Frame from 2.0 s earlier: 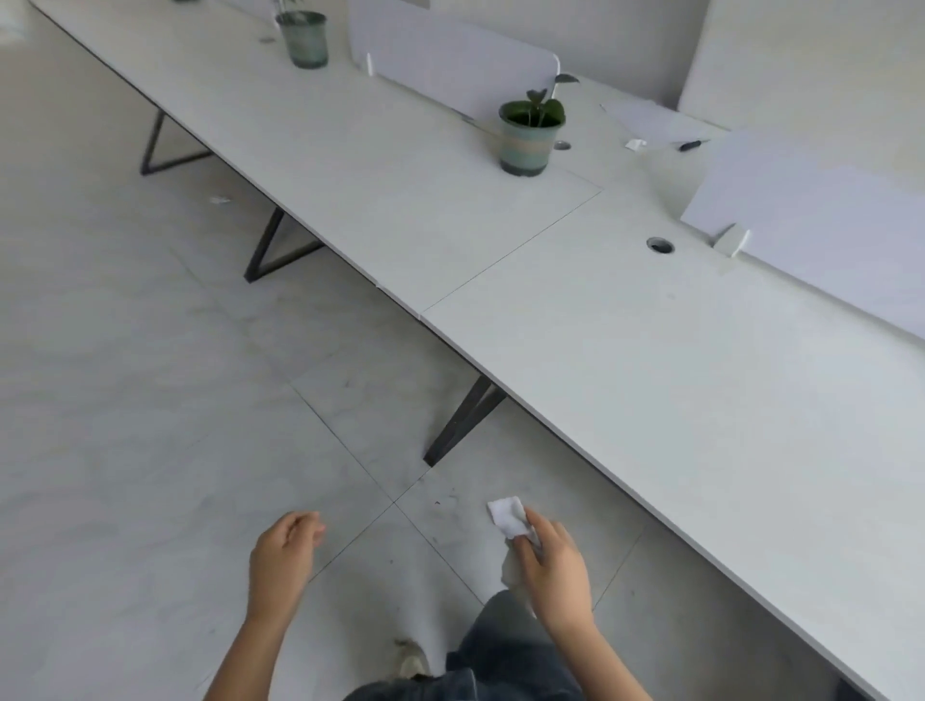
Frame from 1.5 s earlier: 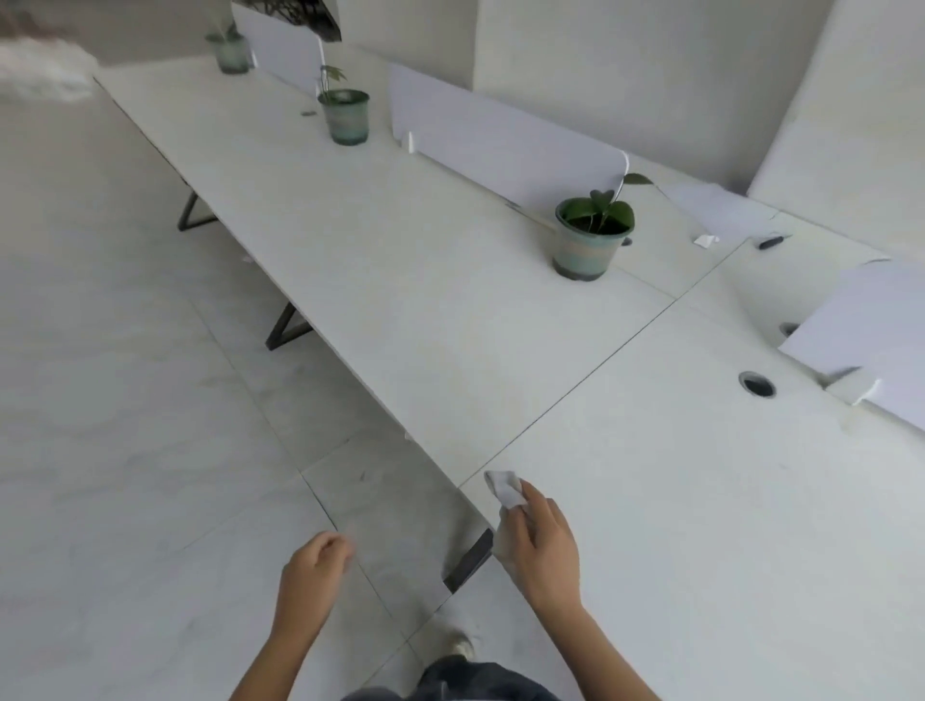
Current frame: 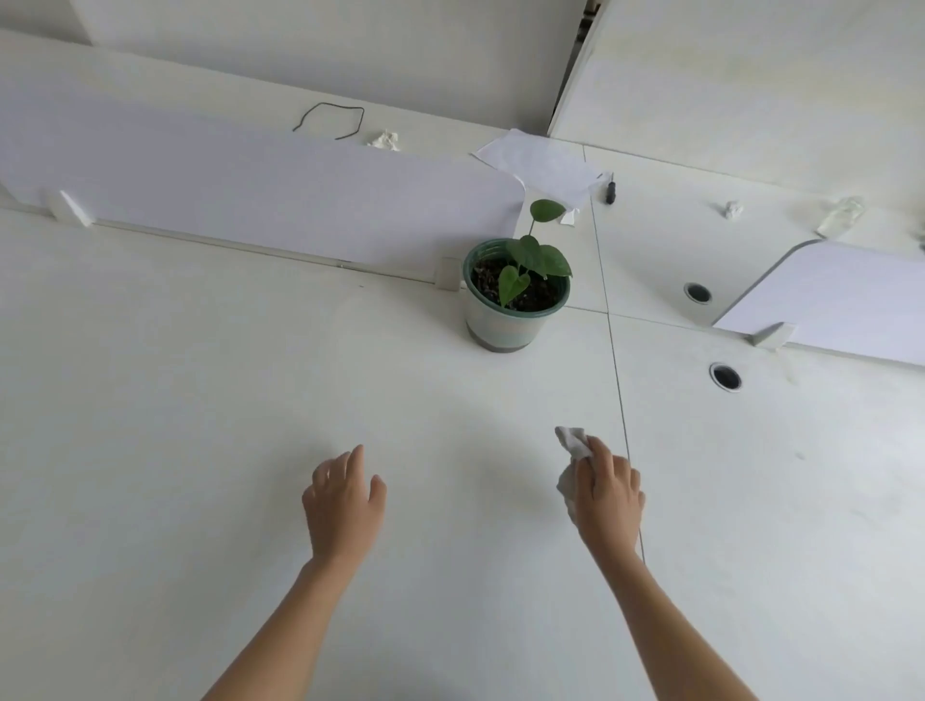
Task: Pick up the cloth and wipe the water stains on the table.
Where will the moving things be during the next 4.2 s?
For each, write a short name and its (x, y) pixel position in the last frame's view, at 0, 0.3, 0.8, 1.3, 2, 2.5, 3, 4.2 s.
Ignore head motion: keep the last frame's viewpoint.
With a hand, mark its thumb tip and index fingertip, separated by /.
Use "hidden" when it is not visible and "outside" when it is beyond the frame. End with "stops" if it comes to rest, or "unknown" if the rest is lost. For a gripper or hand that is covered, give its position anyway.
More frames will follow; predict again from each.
small grey-white cloth: (572, 460) (557, 380) (431, 380) (467, 391) (439, 491) (572, 620) outside outside
left hand: (373, 483)/(359, 465) (371, 445)/(349, 441) (366, 438)/(341, 427) (366, 438)/(342, 426) (367, 435)/(343, 400) (316, 609)/(326, 573) outside unknown
right hand: (588, 462)/(586, 437) (574, 382)/(579, 361) (435, 385)/(440, 364) (477, 394)/(474, 372) (456, 555)/(442, 502) (585, 661)/(587, 592) outside outside

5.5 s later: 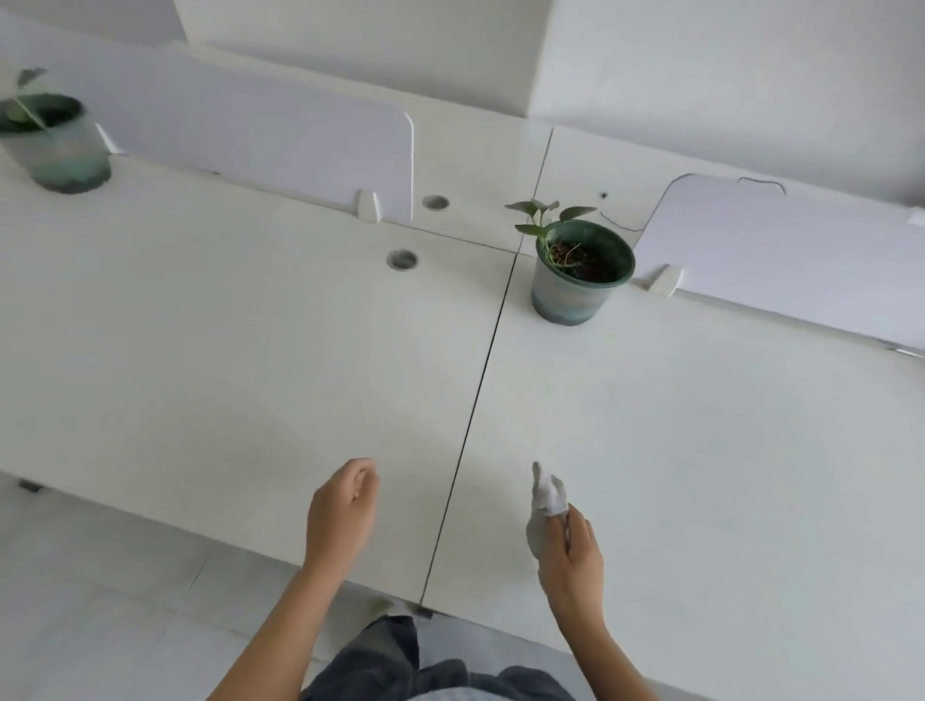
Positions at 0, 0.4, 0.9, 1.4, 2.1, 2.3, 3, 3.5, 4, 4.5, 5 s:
small grey-white cloth: (545, 506) (659, 394) (521, 357) (571, 385) (489, 286) (479, 324) (497, 422) (393, 485) (399, 576) (319, 662) (9, 678)
left hand: (371, 472)/(377, 462) (433, 420)/(424, 409) (438, 421)/(421, 399) (439, 417)/(420, 393) (439, 417)/(420, 391) (439, 418)/(419, 391) (446, 408)/(425, 403) (367, 441)/(362, 435) (249, 643)/(257, 622) outside outside
right hand: (550, 515)/(542, 538) (667, 397)/(661, 377) (503, 367)/(514, 349) (565, 386)/(573, 383) (480, 295)/(491, 277) (473, 336)/(480, 315) (492, 444)/(491, 434) (409, 500)/(402, 479) (410, 590)/(402, 623) (333, 667)/outside (40, 673)/outside

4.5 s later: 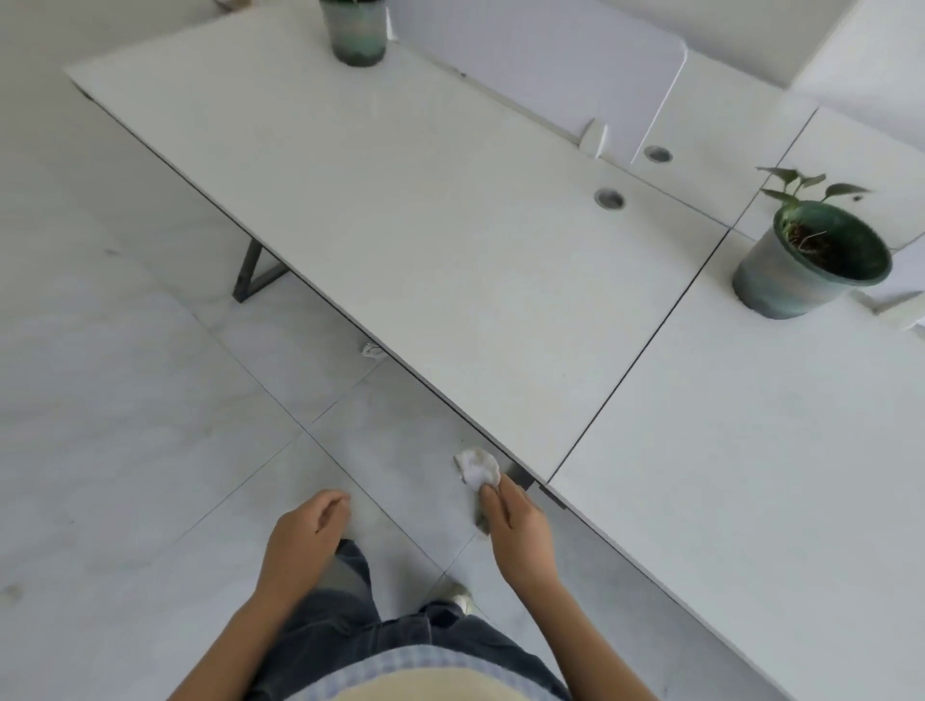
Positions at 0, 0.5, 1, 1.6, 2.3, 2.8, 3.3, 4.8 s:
small grey-white cloth: (478, 474) (282, 383) (234, 254) (247, 123) (357, 57) (317, 64) (307, 39) (159, 89)
left hand: (343, 505)/(353, 503) (168, 402)/(183, 402) (134, 297)/(148, 303) (152, 121)/(162, 130) (231, 79)/(235, 75) (232, 82)/(235, 76) (230, 78)/(233, 70) (141, 89)/(152, 87)
right hand: (484, 485)/(482, 510) (296, 391)/(286, 406) (239, 260)/(235, 275) (253, 131)/(238, 137) (356, 59)/(350, 66) (294, 70)/(320, 69) (295, 42)/(312, 41) (171, 67)/(189, 67)

